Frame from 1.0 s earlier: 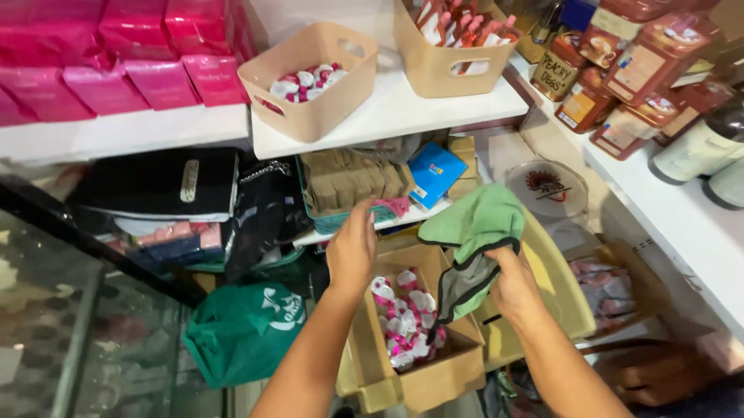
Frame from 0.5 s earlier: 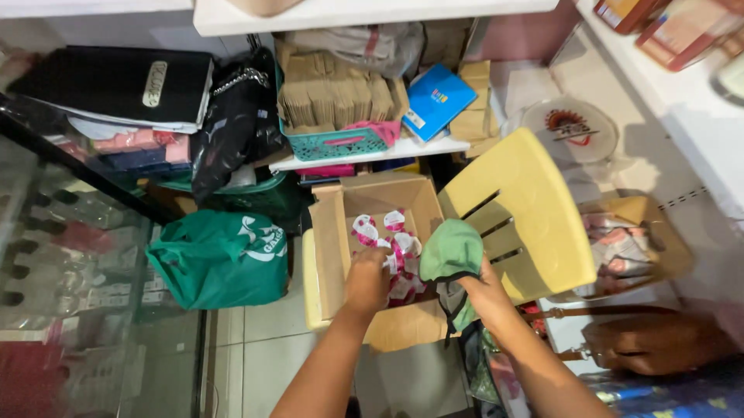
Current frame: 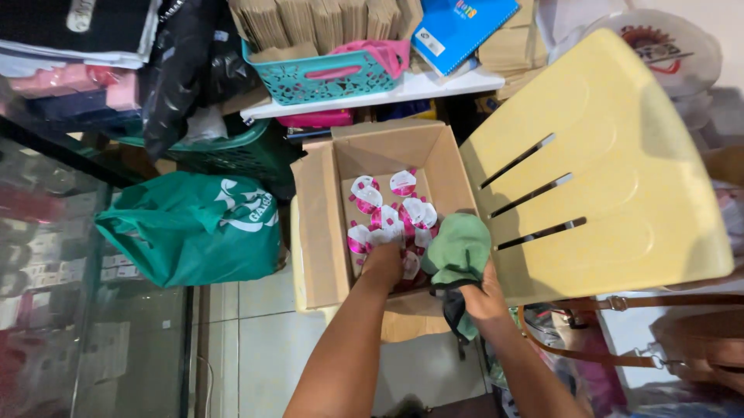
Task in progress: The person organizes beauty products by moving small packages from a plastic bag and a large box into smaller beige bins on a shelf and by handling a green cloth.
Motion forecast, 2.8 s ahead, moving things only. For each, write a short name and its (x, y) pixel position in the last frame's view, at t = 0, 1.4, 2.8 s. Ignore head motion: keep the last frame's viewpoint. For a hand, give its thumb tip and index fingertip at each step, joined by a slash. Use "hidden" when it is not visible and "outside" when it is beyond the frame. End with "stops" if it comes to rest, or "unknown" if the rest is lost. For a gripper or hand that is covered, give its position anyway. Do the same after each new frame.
green cloth with gray, black-trimmed side: (459, 265) (486, 275) outside
small pink and white package: hidden (469, 233) (734, 273)
left hand: (397, 259)/(398, 255) (445, 246)/(447, 240) outside/(648, 292)
right hand: (458, 276)/(466, 246) (505, 252)/(495, 220) outside

